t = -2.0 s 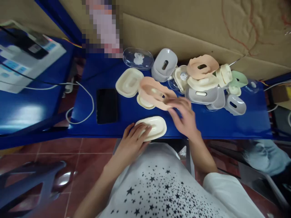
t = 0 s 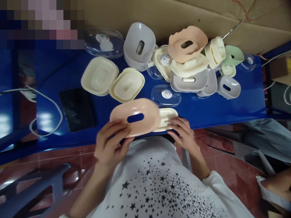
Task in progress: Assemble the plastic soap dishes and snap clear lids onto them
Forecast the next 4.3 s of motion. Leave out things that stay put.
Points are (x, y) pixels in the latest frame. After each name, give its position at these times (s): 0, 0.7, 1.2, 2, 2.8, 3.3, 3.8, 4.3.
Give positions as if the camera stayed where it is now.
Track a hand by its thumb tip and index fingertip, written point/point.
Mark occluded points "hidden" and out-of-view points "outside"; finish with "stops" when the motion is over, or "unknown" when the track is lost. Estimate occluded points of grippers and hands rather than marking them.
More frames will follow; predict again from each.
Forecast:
peach slotted soap tray: (135, 117) (155, 123) (145, 124) (150, 121) (150, 121) (195, 120) (251, 98) (252, 91)
clear lid with sticker: (166, 95) (166, 95) (168, 99) (150, 120) (150, 120) (196, 119) (252, 98) (255, 90)
cream soap dish base: (128, 84) (128, 84) (128, 84) (128, 84) (128, 84) (128, 84) (127, 92) (150, 110)
gray slotted soap tray: (189, 81) (189, 81) (189, 81) (189, 81) (189, 81) (189, 81) (189, 81) (176, 85)
left hand: (132, 134)/(131, 130) (147, 135)/(154, 133) (141, 136)/(141, 133) (151, 133)/(143, 115) (148, 133)/(142, 114) (141, 118)/(138, 103) (130, 113)/(130, 109) (141, 125)/(144, 126)
right hand: (171, 133)/(169, 124) (166, 134)/(160, 129) (170, 115)/(170, 101) (156, 132)/(148, 127) (158, 130)/(146, 130) (194, 130)/(199, 123) (241, 99)/(257, 97) (186, 98)/(190, 87)

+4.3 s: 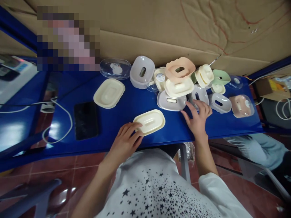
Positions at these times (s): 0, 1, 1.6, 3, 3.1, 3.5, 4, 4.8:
cream soap dish base: (149, 122) (152, 140) (137, 121) hidden hidden hidden hidden hidden
gray slotted soap tray: (172, 101) (172, 118) (169, 125) (142, 122) (141, 123) (133, 127) (143, 128) (265, 124)
clear lid with sticker: (161, 78) (161, 78) (161, 78) (157, 83) (152, 85) (134, 125) (144, 127) (267, 123)
left hand: (140, 136)/(143, 136) (149, 138)/(153, 136) (142, 130)/(138, 120) (144, 133)/(135, 115) (144, 133)/(133, 114) (143, 135)/(131, 113) (146, 139)/(139, 118) (140, 131)/(142, 121)
right hand: (181, 112)/(184, 102) (178, 129)/(176, 126) (173, 138)/(172, 134) (152, 96)/(144, 71) (148, 101)/(140, 74) (141, 139)/(130, 120) (151, 139)/(145, 127) (256, 122)/(278, 127)

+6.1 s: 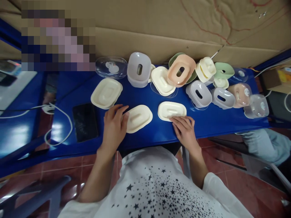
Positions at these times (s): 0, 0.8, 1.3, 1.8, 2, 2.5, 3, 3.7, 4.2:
cream soap dish base: (136, 119) (128, 119) (129, 118) (127, 119) (127, 119) (129, 118) (128, 113) (122, 112) (123, 112)
gray slotted soap tray: (199, 94) (181, 106) (165, 115) (162, 116) (161, 118) (162, 119) (160, 119) (157, 123) (158, 123)
clear lid with sticker: (199, 104) (199, 104) (199, 104) (199, 104) (199, 104) (200, 97) (196, 100) (194, 101) (157, 128)
left hand: (128, 115)/(128, 107) (160, 131)/(166, 121) (142, 133)/(145, 121) (152, 126)/(157, 119) (151, 128)/(158, 121) (134, 129)/(132, 115) (134, 124)/(134, 112) (141, 129)/(143, 118) (151, 134)/(156, 122)
right hand: (174, 125)/(168, 119) (185, 118)/(182, 111) (173, 127)/(166, 122) (167, 129)/(161, 123) (167, 130)/(159, 125) (191, 113)/(192, 104) (163, 133)/(158, 125) (199, 111)/(196, 109) (166, 112)/(163, 104)

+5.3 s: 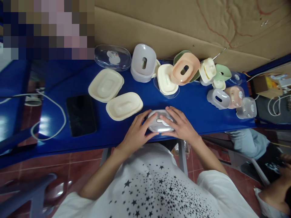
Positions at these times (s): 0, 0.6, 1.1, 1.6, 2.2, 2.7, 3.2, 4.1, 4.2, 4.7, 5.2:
gray slotted soap tray: (161, 121) (214, 125) (237, 113) stops
clear lid with sticker: (161, 120) (215, 124) (238, 113) stops
gray slotted soap tray: (219, 99) (219, 99) (219, 99) (205, 100) (162, 121) (160, 122) (152, 124) (163, 117) (164, 120) (161, 119) (159, 119)
cream soap dish base: (167, 79) (167, 79) (167, 79) (167, 79) (167, 79) (166, 73) (166, 79) (165, 127) hidden hidden hidden
peach slotted soap tray: (185, 69) (185, 69) (185, 69) (185, 69) (185, 69) (185, 69) (187, 65) (175, 97) stops
left hand: (157, 132)/(158, 113) (155, 130)/(158, 115) (154, 130)/(157, 120) (154, 129)/(159, 120) (148, 131)/(152, 122) (156, 133)/(157, 125) (149, 134)/(149, 126) (160, 131)/(162, 120) (160, 133)/(162, 120) (135, 119)/(134, 103) (131, 119)/(133, 110)
right hand: (162, 135)/(158, 118) (207, 130)/(222, 122) (225, 114)/(242, 112) (196, 110)/(196, 102) (167, 108)/(160, 100) (165, 79)/(169, 78) (170, 83)/(174, 84) (171, 129)/(170, 115) (169, 131)/(168, 118) (167, 130)/(162, 121) (180, 113)/(172, 104)

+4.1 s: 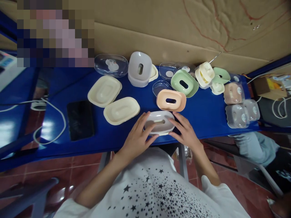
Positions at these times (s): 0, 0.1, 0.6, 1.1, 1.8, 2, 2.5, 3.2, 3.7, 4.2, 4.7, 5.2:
gray slotted soap tray: (160, 122) (160, 124) (158, 123) (156, 123) (153, 123) (150, 126) (155, 124) (155, 127) (167, 129) (222, 115) stops
clear lid with sticker: (161, 88) (161, 88) (161, 88) (161, 88) (161, 88) (164, 95) (158, 120) (156, 126) (168, 128) (223, 115) stops
peach slotted soap tray: (171, 101) (171, 101) (171, 101) (170, 102) (194, 105) (193, 105) (193, 105) (193, 105) (193, 105) (193, 105) (165, 121) (160, 117)
left hand: (157, 135)/(158, 124) (157, 137)/(159, 125) (132, 123)/(130, 108) (127, 123)/(130, 115) (145, 134)/(149, 129) (142, 137)/(144, 126) (150, 137)/(151, 122) (149, 137)/(150, 123) (150, 139)/(150, 121) (148, 134)/(153, 123) (152, 134)/(157, 121) (151, 132)/(156, 120)
right hand: (168, 134)/(166, 119) (166, 136)/(165, 122) (164, 135)/(159, 126) (176, 117)/(169, 109) (178, 111)/(174, 102) (170, 107)/(167, 107) (170, 118)/(167, 110) (158, 139)/(155, 127) (169, 141)/(169, 130) (208, 121)/(224, 112) (176, 119)/(169, 116) (175, 95)/(176, 87)

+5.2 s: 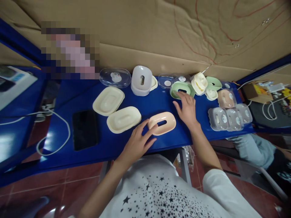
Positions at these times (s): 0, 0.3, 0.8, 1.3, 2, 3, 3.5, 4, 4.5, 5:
cream soap dish base: (124, 119) (124, 119) (124, 119) (124, 119) (124, 119) (130, 122) hidden hidden hidden hidden
peach slotted soap tray: (162, 123) (159, 125) (157, 126) (156, 127) (149, 131) (159, 124) (145, 125) (143, 126) (142, 127) (146, 125)
green slotted soap tray: (182, 91) (181, 94) (180, 106) (176, 106) (173, 107) stops
clear lid with sticker: (181, 79) (181, 79) (181, 79) (181, 79) (181, 79) (181, 79) (181, 79) (181, 79) (175, 83) (148, 123)
left hand: (154, 138)/(158, 126) (153, 137)/(153, 130) (154, 138)/(158, 127) (152, 138)/(155, 132) (145, 143)/(151, 141) (129, 133)/(133, 127) (138, 138)/(139, 124) (137, 139)/(141, 128) (138, 138)/(138, 124) (146, 136)/(135, 117)
right hand: (174, 102)/(175, 94) (179, 103)/(178, 104) (184, 111)/(182, 111) (179, 112)/(177, 112) (189, 106)/(186, 104) (167, 134)/(163, 128) (155, 136)/(149, 131) (169, 110)/(162, 106) (179, 85)/(176, 78) (150, 136)/(143, 128)

